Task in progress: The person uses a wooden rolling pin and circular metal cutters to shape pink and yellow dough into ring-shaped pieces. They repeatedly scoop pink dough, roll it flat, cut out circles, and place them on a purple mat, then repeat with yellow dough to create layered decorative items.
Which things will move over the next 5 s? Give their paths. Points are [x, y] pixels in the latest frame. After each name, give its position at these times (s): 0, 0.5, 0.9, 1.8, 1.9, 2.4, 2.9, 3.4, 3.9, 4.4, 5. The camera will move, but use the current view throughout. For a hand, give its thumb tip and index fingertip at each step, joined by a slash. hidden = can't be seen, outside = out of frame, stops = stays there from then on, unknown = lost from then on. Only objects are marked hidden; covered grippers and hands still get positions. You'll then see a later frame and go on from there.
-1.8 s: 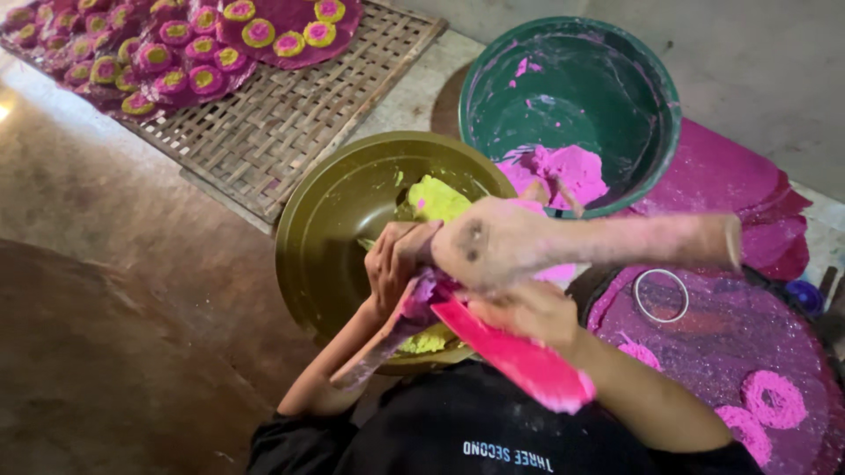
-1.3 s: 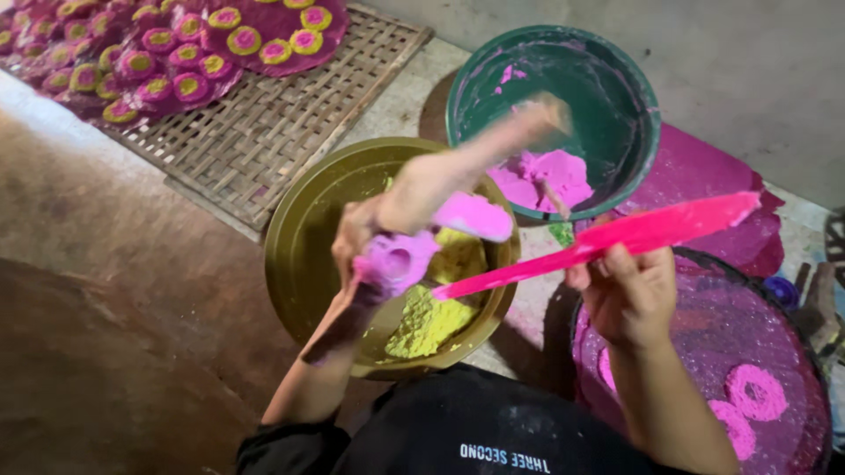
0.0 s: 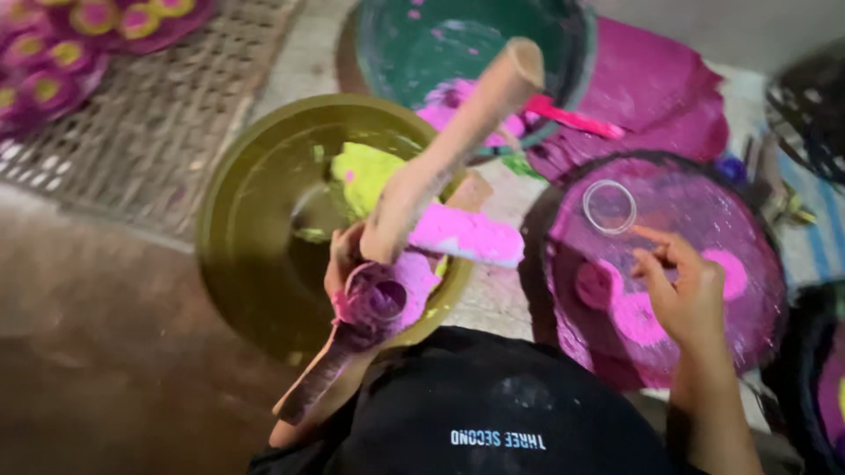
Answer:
wooden dough press with brass nozzle: [389, 257] [455, 247] [468, 250] [377, 160] [350, 141] [304, 96] [407, 147] [352, 106] [349, 101] [378, 138] [361, 185]
red plastic spatula: [568, 117] [568, 117] [568, 117] [568, 117] [533, 91] [523, 78] stops
wooden stick coated in pink dough: [508, 139] [508, 139] [508, 139] [508, 139] [508, 139] [513, 102] [442, 157] [401, 154] [412, 167] [449, 158] [408, 191]
left hand: [419, 256]/[386, 217] [488, 247]/[469, 206] [491, 258]/[474, 217] [399, 187]/[390, 171] [373, 179]/[372, 174] [326, 114]/[310, 84] [423, 149]/[419, 118] [360, 115]/[330, 76] [360, 117]/[295, 69] [374, 139]/[347, 86] [387, 196]/[402, 183]
right hand: [640, 254]/[638, 229] [605, 314]/[639, 266] [589, 296]/[598, 270] [570, 106]/[565, 58] [534, 91]/[533, 75] [544, 96]/[541, 97] [456, 176]/[450, 162] [429, 202]/[416, 149] [441, 205]/[430, 171] [488, 161]/[472, 154] [477, 202]/[465, 186]

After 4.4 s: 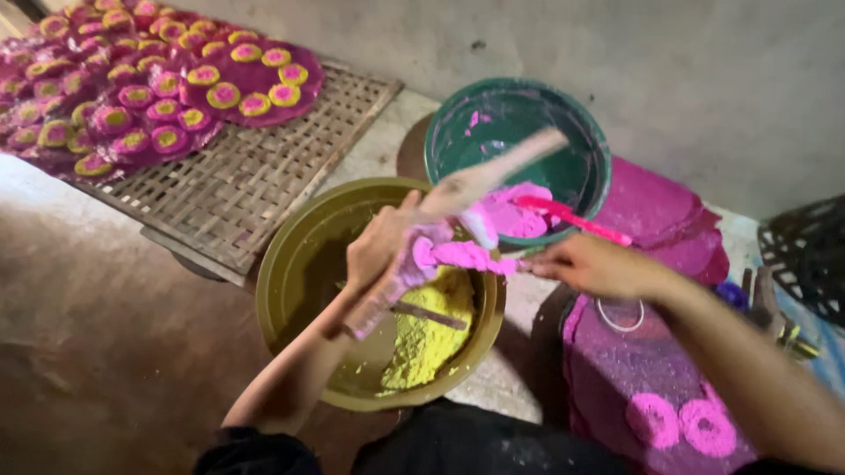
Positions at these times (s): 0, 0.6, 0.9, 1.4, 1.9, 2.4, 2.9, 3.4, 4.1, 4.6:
wooden dough press with brass nozzle: [429, 235] [407, 271] [420, 281] [373, 225] [364, 201] [365, 174] [326, 138] [631, 370] [742, 469] outside
wooden stick coated in pink dough: [488, 261] [456, 284] [442, 298] [420, 286] [438, 233] [453, 163] [528, 193] [532, 241] stops
thin white ring mold: [621, 311] [621, 311] [621, 311] [621, 311] [621, 311] [621, 311] [621, 311] [621, 311] [621, 311] [631, 326]
left hand: [425, 235]/[413, 191] [429, 285]/[443, 275] [425, 294]/[437, 274] [389, 237]/[377, 211] [367, 227]/[370, 207] [359, 233]/[367, 215] [346, 193]/[345, 169] [574, 413]/[585, 364] outside [611, 318]/[604, 304]
right hand: [524, 269]/[508, 261] [517, 303]/[508, 288] [472, 315]/[466, 297] [461, 319]/[445, 288] [473, 270]/[466, 241] [485, 191]/[479, 164] [531, 209]/[534, 199] [759, 391]/[820, 286] outside outside

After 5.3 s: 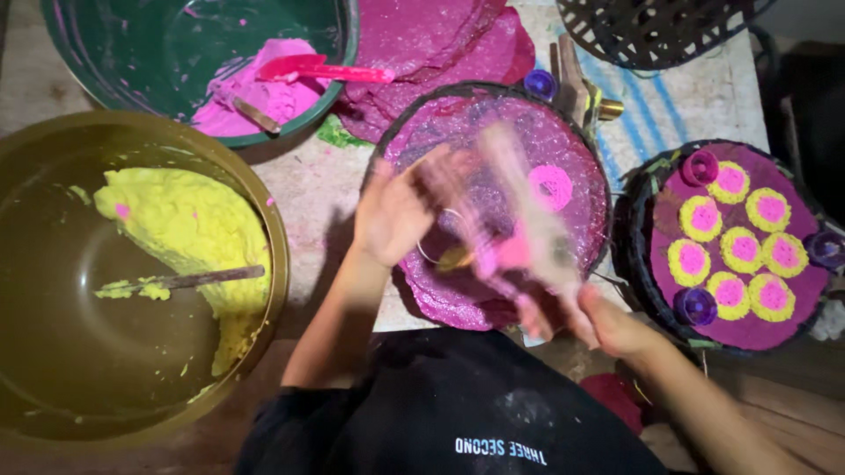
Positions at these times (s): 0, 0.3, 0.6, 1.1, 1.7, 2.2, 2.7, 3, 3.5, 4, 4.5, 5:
wooden dough press with brass nozzle: [522, 237] [499, 229] [465, 204] [468, 200] [465, 213] [542, 161] [627, 190] [559, 183] [444, 143] [455, 136] [454, 148] [436, 139]
thin white ring mold: [442, 237] [442, 237] [442, 237] [442, 237] [442, 237] [437, 232] [433, 173] [438, 174] [444, 188] stops
left hand: [402, 172]/[437, 145] [377, 155]/[420, 134] [344, 136]/[365, 133] [360, 132]/[383, 132] [363, 148]/[382, 148] [436, 260]/[427, 183] [437, 196]/[423, 123] [449, 165]/[427, 104] [302, 80]/[347, 91] [328, 74]/[365, 90] [335, 89]/[363, 105] [322, 133]/[347, 109]
right hand: [587, 292]/[533, 292] [562, 238]/[529, 281] [520, 212]/[519, 270] [513, 213]/[525, 255] [507, 224]/[513, 254] [601, 195]/[544, 220] [679, 244]/[603, 225] [614, 218]/[551, 246] [486, 149]/[504, 192] [493, 146]/[505, 160] [489, 151]/[502, 179] [483, 153]/[493, 153]

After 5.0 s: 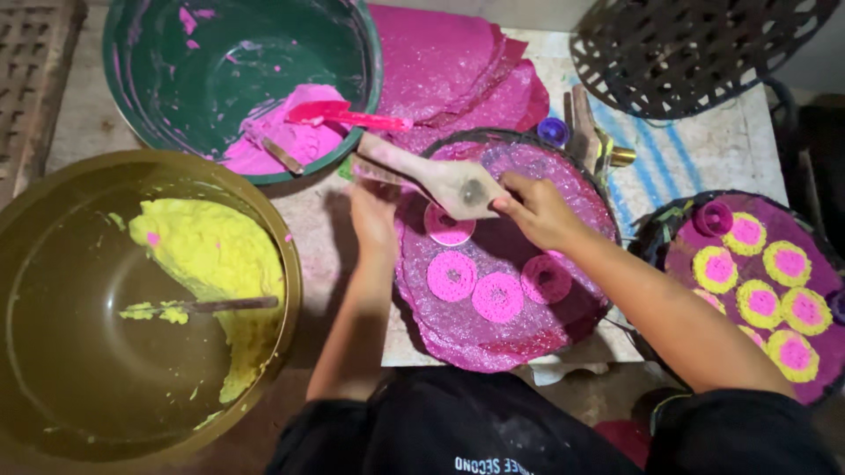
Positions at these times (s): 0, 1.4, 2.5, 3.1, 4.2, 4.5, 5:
wooden dough press with brass nozzle: [449, 185] [514, 315] [161, 222] [90, 71] [75, 108] [203, 182] [197, 186]
wooden stick coated in pink dough: [281, 156] [281, 156] hidden [239, 98] [276, 118] [248, 159] [277, 190]
left hand: [344, 176]/[368, 155] [499, 328]/[500, 261] [136, 300]/[223, 259] [129, 84]/[123, 78] [105, 115]/[75, 89] [236, 204]/[218, 172] [229, 202]/[188, 176]
right hand: [492, 200]/[502, 199] [563, 379]/[562, 321] [281, 110]/[245, 104] [273, 100]/[281, 105] [329, 119]/[316, 120] [301, 169]/[287, 154] [362, 227]/[319, 186]

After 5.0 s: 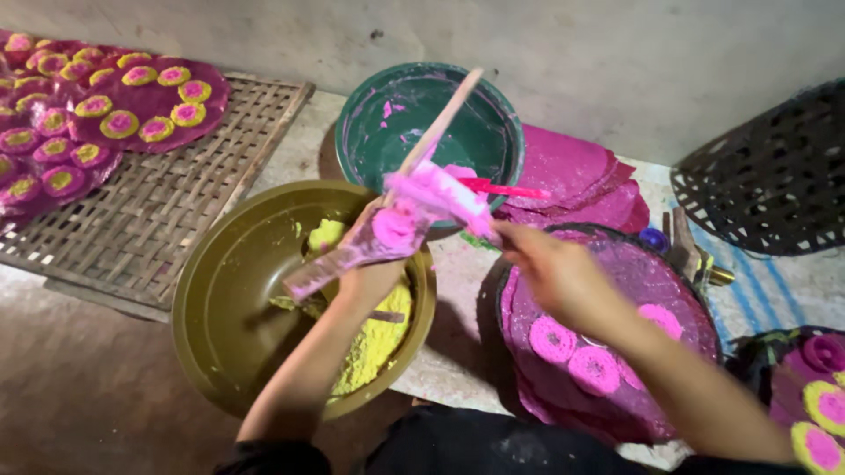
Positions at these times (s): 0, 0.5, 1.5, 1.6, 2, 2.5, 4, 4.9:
wooden dough press with brass nozzle: [403, 211] [444, 210] [466, 278] [468, 278] [417, 234] [398, 203] [622, 354] [638, 308]
wooden stick coated in pink dough: [469, 222] [493, 250] [498, 291] [489, 292] [467, 248] [447, 249] [430, 225] [430, 225]
left hand: [419, 227]/[399, 204] [461, 235]/[431, 192] [483, 303]/[481, 272] [479, 293]/[477, 270] [432, 257]/[424, 228] [426, 229]/[379, 171] [612, 404]/[616, 382] [566, 234]/[579, 236]
right hand: [519, 263]/[497, 227] [521, 286]/[514, 257] [553, 320]/[534, 294] [510, 319]/[508, 306] [525, 293]/[508, 247] [472, 275]/[463, 247] [677, 419]/[685, 333] [690, 342]/[674, 394]

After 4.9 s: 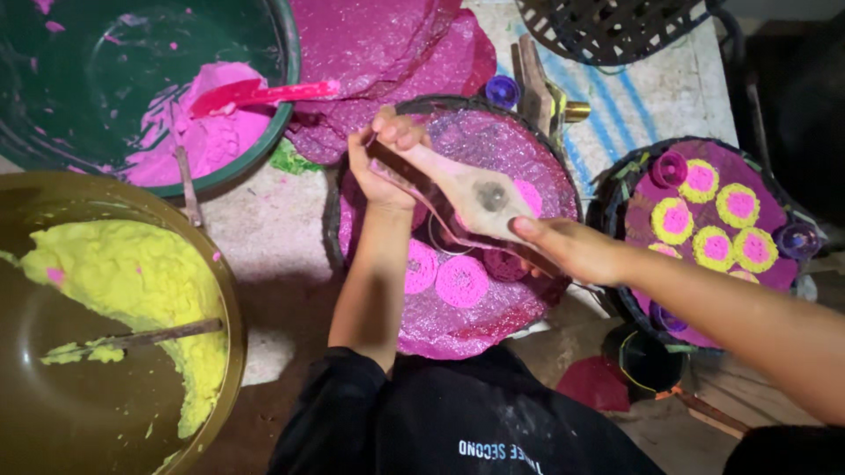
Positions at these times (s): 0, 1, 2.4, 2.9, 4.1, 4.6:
wooden dough press with brass nozzle: [469, 198] [464, 203] [655, 266] [594, 235] [575, 251] [526, 225]
round woven tray with purple mat and pink rings: [459, 224] [459, 224] [461, 228] [440, 229] [439, 225] [429, 232]
left hand: [359, 135]/[377, 131] [372, 135]/[387, 139] [367, 145]/[372, 126] [369, 308]/[331, 280] [335, 198]/[298, 168] [327, 265]/[296, 241]
right hand: [525, 219]/[526, 267] [509, 230]/[527, 269] [686, 328]/[603, 301] [628, 292]/[565, 276] [606, 311]/[552, 292] [562, 276]/[513, 282]

